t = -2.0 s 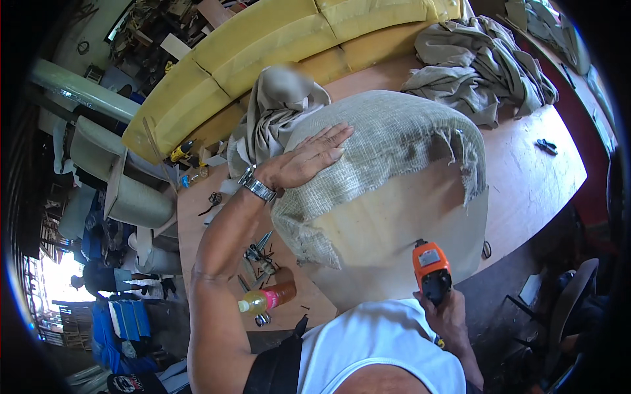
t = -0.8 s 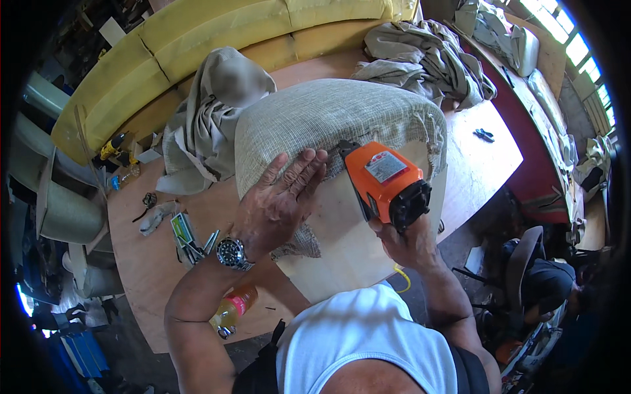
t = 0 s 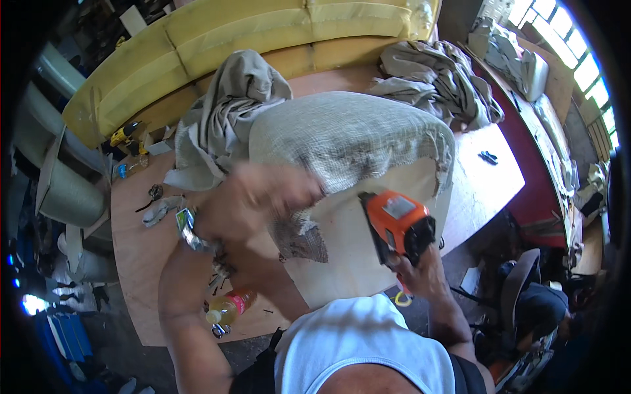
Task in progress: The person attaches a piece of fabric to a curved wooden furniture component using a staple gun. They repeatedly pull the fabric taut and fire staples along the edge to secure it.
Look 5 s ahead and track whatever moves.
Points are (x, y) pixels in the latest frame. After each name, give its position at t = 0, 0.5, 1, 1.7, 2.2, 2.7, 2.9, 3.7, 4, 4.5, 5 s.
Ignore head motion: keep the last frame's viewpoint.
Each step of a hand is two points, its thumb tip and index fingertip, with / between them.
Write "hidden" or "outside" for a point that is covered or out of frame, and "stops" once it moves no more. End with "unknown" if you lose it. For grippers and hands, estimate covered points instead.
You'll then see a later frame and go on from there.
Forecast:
orange pneumatic staple gun: (398, 225) (412, 239) (410, 241) (404, 235) (394, 238) (397, 227) (380, 214) (413, 252) (402, 260) (405, 252) (394, 210)
fabric-covered curved wooden chair panel: (350, 184) (352, 183) (368, 184) (375, 190) (379, 189) (359, 190) (347, 188) (359, 183) (349, 185) (360, 188) (352, 194)
left hand: (299, 201)/(309, 181) (300, 120)/(303, 116) (327, 145)/(320, 113) (307, 194)/(316, 182) (317, 189)/(332, 174) (324, 203)/(328, 184) (334, 211)/(330, 190) (298, 89)/(300, 92) (317, 106)/(312, 106) (322, 139)/(317, 122) (334, 174)/(341, 130)
right hand: (390, 256)/(395, 242) (404, 266)/(405, 265) (402, 268)/(403, 263) (398, 268)/(400, 260) (394, 272)/(394, 256) (387, 271)/(390, 256) (367, 257)/(372, 241) (406, 282)/(410, 275) (404, 289)/(400, 278) (399, 280)/(401, 274) (378, 252)/(384, 238)

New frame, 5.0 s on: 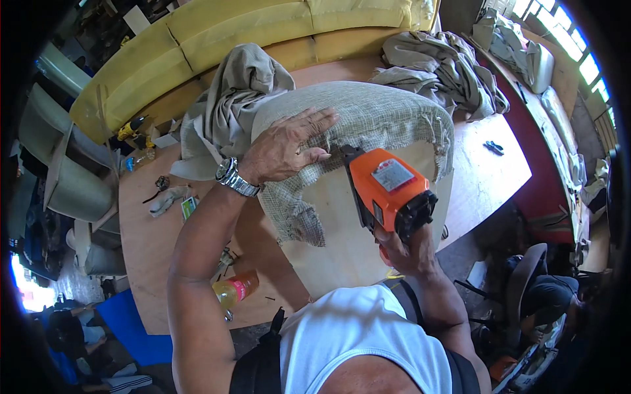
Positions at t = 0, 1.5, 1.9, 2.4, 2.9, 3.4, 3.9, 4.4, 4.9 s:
orange pneumatic staple gun: (388, 191) (410, 218) (410, 219) (410, 222) (404, 220) (401, 219) (398, 227) (398, 228) (403, 223)
fabric-covered curved wooden chair panel: (347, 176) (352, 171) (348, 170) (352, 170) (361, 176) (365, 176) (367, 171) (350, 171) (359, 172)
left hand: (328, 157)/(334, 115) (276, 125)/(282, 116) (302, 124)/(300, 113) (286, 142)/(264, 122) (297, 194)/(272, 191) (310, 172)/(298, 174) (280, 148)/(274, 165) (300, 106)/(297, 103) (298, 144)/(296, 120)
right hand: (372, 233)/(378, 220) (400, 242)/(405, 246) (402, 241)/(405, 248) (401, 247)/(402, 247) (397, 248)/(400, 244) (392, 247)/(396, 246) (390, 256)/(394, 248) (389, 258)/(391, 246) (393, 254)/(395, 247)

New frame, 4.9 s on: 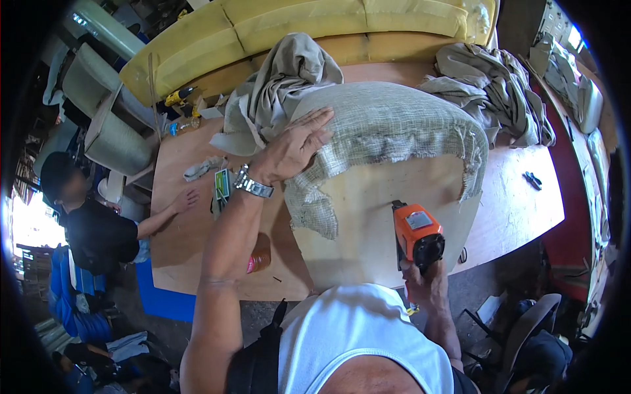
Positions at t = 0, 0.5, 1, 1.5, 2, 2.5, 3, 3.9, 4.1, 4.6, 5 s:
orange pneumatic staple gun: (417, 234) (377, 187) (370, 190) (411, 235) (411, 231) (359, 179) (355, 185) (388, 221) (382, 217) (353, 173) (353, 183)
fabric-covered curved wooden chair panel: (383, 172) (362, 170) (340, 167) (379, 171) (368, 173) (349, 169) (337, 168) (368, 172) (357, 173) (338, 168) (319, 168)
left hand: (326, 134)/(330, 112) (335, 156)/(322, 117) (324, 171)/(301, 123) (339, 104)/(343, 99) (326, 141)/(330, 115) (328, 153)/(328, 122) (326, 158)/(313, 114) (337, 121)/(343, 106) (328, 139)/(328, 114) (327, 161)/(324, 121) (303, 178)/(303, 121)
right hand: (400, 262)/(405, 256) (367, 230)/(376, 217) (365, 228)/(376, 214) (403, 260)/(407, 262) (402, 257)/(409, 257) (353, 220)/(368, 203) (349, 224)/(360, 206) (379, 251)/(389, 244) (375, 245)/(389, 238) (349, 219)/(364, 197) (351, 223)/(359, 199)

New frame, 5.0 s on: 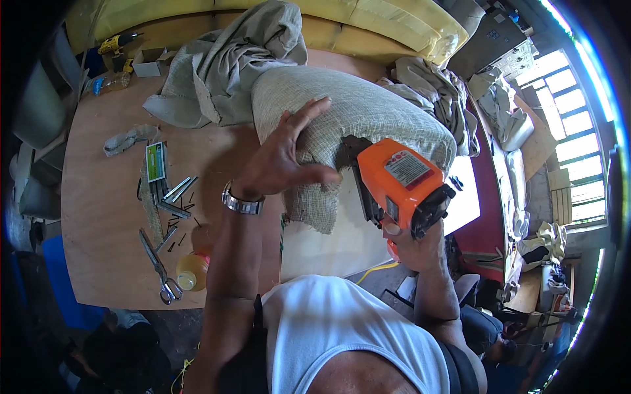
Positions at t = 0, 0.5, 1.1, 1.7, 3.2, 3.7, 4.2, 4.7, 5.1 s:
orange pneumatic staple gun: (401, 183) (396, 244) (447, 243) (414, 209) (435, 204) stops
fabric-covered curved wooden chair panel: (345, 160) (361, 167) (379, 177) (410, 168) (451, 175) (408, 158) (400, 157) (412, 150) (422, 147)
left hand: (329, 169)/(325, 101) (263, 127)/(275, 113) (445, 155)/(416, 109) (406, 148)/(402, 102) (459, 178)/(462, 169) (392, 101)/(379, 94) (411, 96)/(394, 89) (424, 122)/(410, 109) (433, 137)/(430, 118)
right hand: (382, 220)/(388, 197) (394, 270)/(398, 256) (441, 243)/(438, 247) (406, 220)/(415, 207) (439, 177)/(448, 164) (427, 169)/(426, 159) (424, 162)/(441, 133) (426, 166)/(441, 136) (431, 189)/(431, 183)

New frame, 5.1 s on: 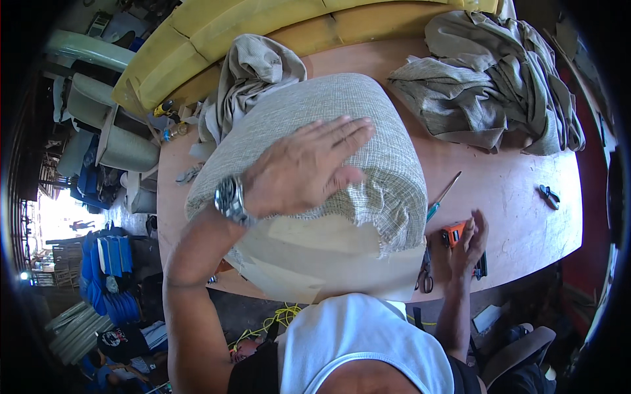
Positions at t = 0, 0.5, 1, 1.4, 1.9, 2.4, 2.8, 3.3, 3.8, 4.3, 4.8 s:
orange pneumatic staple gun: (460, 241) (465, 238) (489, 264) (402, 256) (379, 246) (378, 243) (357, 246) (364, 250) (370, 248) (329, 277) (331, 279)
fabric-covered curved wooden chair panel: (315, 192) (310, 207) (302, 210) (303, 205) (294, 207) (289, 210) (287, 210) (291, 212) (199, 274) (315, 198) (263, 216)
left hand: (354, 167)/(366, 127) (347, 134)/(353, 113) (351, 170)/(365, 129) (351, 177)/(365, 121) (334, 190)/(354, 114) (289, 84)/(298, 68) (278, 73)/(298, 63) (292, 77)/(308, 74) (147, 191)/(170, 175) (232, 127)/(249, 123) (208, 155)/(231, 145)
right hand: (465, 223)/(476, 210) (449, 254)/(467, 246) (460, 283)/(458, 285) (373, 289)/(384, 274) (356, 269)/(368, 257) (359, 267)/(368, 257) (339, 268)/(351, 256) (344, 275)/(355, 263) (361, 268)/(368, 265) (321, 290)/(330, 287) (321, 292)/(331, 285)

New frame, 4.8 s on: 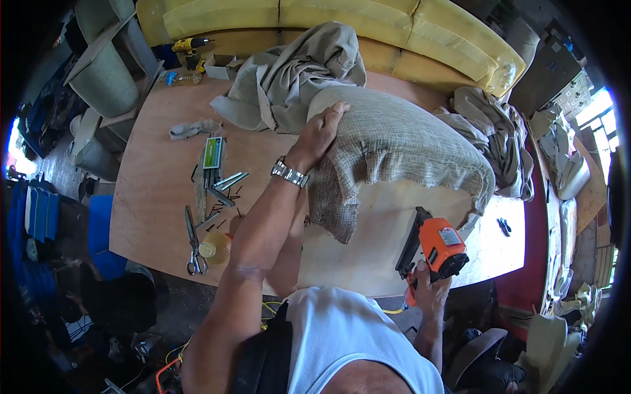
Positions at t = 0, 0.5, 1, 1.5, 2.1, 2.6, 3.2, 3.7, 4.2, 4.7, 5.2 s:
orange pneumatic staple gun: (437, 247) (437, 247) (427, 251) (438, 247) (417, 201) (399, 207) (413, 213) (427, 260) (425, 265) stops
amber drink bottle with pink label: (216, 247) (216, 247) (216, 247) (216, 247) (216, 247) (216, 247) (216, 247) (216, 247) (221, 246) (236, 131) (239, 131)
left hand: (340, 105)/(347, 109) (316, 97)/(327, 103) (339, 119)/(350, 110) (349, 159)/(353, 125) (360, 177)/(350, 126) (354, 180)/(353, 126) (328, 194)/(326, 133) (326, 201)/(312, 175) (247, 252)/(227, 242) (254, 138)/(232, 131) (205, 202)/(202, 196)
right hand: (421, 263)/(422, 258) (418, 265)/(423, 261) (405, 272)/(414, 263) (420, 269)/(427, 258) (384, 245)/(396, 216) (375, 248)/(383, 229) (392, 248)/(402, 230) (416, 277)/(419, 279) (413, 282)/(416, 285) (407, 282)/(411, 289) (413, 283)/(412, 289)

